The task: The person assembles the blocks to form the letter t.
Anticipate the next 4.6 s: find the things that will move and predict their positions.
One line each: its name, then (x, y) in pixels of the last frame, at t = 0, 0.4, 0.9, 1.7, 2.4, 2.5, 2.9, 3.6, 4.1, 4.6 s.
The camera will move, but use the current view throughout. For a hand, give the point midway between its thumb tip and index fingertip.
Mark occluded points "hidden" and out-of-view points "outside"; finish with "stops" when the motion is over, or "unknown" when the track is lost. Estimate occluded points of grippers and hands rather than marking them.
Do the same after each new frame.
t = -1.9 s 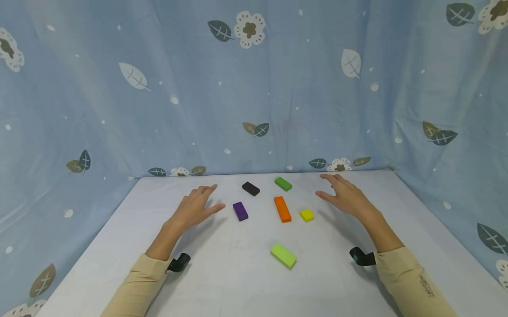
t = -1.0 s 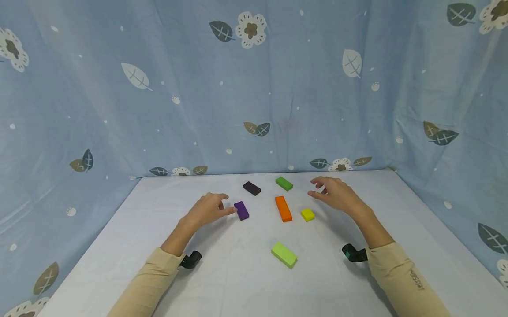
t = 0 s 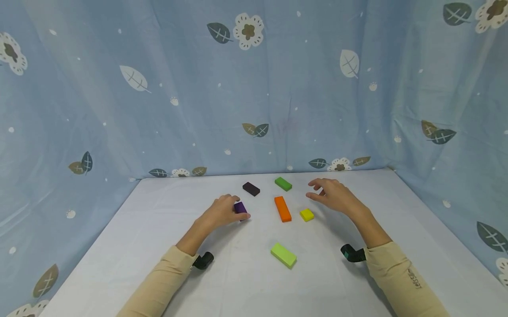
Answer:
right hand: (308, 192) (307, 193) (305, 195) (290, 202) (279, 209) (279, 209) (280, 210) (280, 209) (281, 211) (280, 214)

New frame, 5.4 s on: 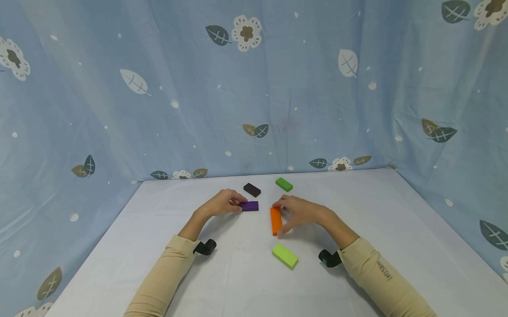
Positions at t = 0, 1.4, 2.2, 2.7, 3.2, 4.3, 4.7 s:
darker green block: (284, 184) (282, 184) (283, 185) (282, 185) (282, 186) (280, 190) (276, 192)
right hand: (274, 223) (280, 188) (282, 186) (283, 187) (282, 188) (279, 191) (275, 193)

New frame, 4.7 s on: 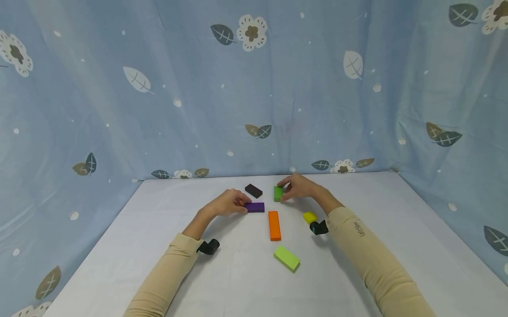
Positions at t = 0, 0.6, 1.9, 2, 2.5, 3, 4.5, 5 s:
right hand: (277, 194) (272, 196) (269, 197) (269, 198) (269, 198) (270, 197) (251, 190) (248, 192)

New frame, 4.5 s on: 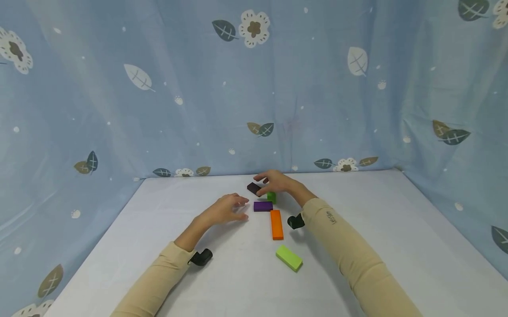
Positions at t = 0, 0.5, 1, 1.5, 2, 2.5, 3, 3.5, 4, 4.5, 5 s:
dark brown block: (255, 188) (255, 189) (254, 189) (262, 186) (273, 181) (290, 191) (295, 202) (292, 203) (291, 204) (289, 205) (286, 206)
right hand: (253, 188) (250, 191) (252, 192) (260, 186) (272, 182) (287, 193) (290, 203) (290, 204) (296, 203) (293, 206) (291, 207)

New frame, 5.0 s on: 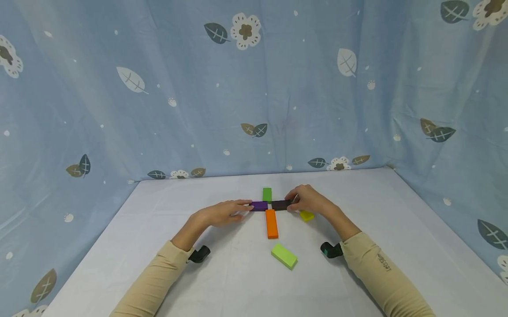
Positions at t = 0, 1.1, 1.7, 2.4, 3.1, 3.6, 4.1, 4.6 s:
right hand: (285, 206) (281, 207) (281, 208) (274, 193) (262, 191) stops

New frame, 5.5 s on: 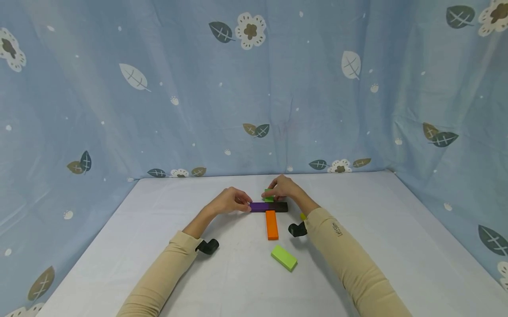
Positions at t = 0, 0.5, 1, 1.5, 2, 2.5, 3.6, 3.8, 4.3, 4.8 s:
left hand: (249, 208) (248, 208) (250, 207) (261, 202) stops
right hand: (265, 194) (271, 186) (278, 206) (273, 224) (273, 227) (273, 228) (271, 228) (270, 227) (270, 227) (275, 230)

